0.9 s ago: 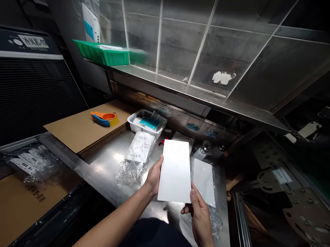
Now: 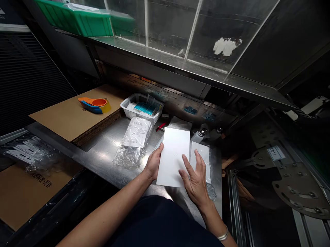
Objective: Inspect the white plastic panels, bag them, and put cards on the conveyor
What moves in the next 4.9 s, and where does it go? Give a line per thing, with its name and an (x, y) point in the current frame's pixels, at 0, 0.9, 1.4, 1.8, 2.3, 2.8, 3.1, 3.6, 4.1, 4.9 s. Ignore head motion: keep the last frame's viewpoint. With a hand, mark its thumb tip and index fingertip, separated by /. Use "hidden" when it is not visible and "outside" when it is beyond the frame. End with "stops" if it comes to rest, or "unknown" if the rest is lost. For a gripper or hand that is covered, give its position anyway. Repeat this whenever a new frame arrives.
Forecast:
white plastic panel: (174, 158) (177, 159) (187, 169) (175, 164) (174, 167) (171, 170) (170, 172) (170, 172) (175, 180) (165, 147)
left hand: (164, 144)/(173, 145) (169, 147)/(176, 144) (194, 187)/(186, 156) (167, 159)/(173, 161) (160, 157)/(164, 156) (175, 168)/(168, 152) (173, 170)/(168, 152) (176, 177)/(164, 150) (179, 186)/(171, 155) (153, 129)/(170, 138)
right hand: (182, 169)/(184, 155) (192, 164)/(186, 160) (193, 166)/(181, 163) (177, 175)/(177, 170) (175, 178)/(177, 176) (171, 181)/(172, 179) (169, 184)/(172, 183) (177, 158)/(176, 160) (186, 150)/(189, 156) (190, 170)/(187, 166)

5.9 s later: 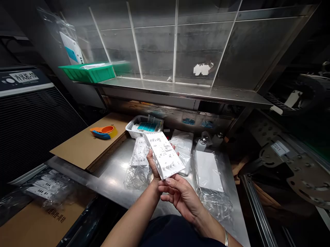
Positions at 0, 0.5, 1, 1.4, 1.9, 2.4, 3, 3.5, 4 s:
white plastic panel: (164, 155) (161, 156) (152, 176) (176, 170) (166, 169) (166, 167) (166, 175) (177, 171) hidden
clear plastic bag: (181, 149) (181, 149) (181, 149) (172, 148) (174, 150) (179, 151) (177, 153) (176, 152) (175, 165)
left hand: (153, 150)/(167, 143) (149, 152)/(162, 143) (146, 169)/(156, 166) (177, 166)/(180, 167) (166, 162)/(172, 172) (167, 159)/(172, 168) (166, 169)/(171, 174) (174, 159)/(182, 161) unknown
right hand: (168, 180)/(164, 176) (161, 182)/(160, 176) (179, 160)/(179, 153) (187, 147)/(185, 152) (182, 148)/(184, 151) (174, 167)/(177, 168) (181, 154)/(181, 157) (183, 153)/(182, 151) unknown

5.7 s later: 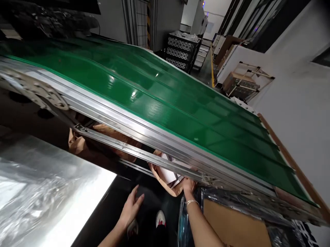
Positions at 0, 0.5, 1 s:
left hand: (141, 198)/(137, 191) (153, 163)/(152, 164) (143, 175)/(144, 182)

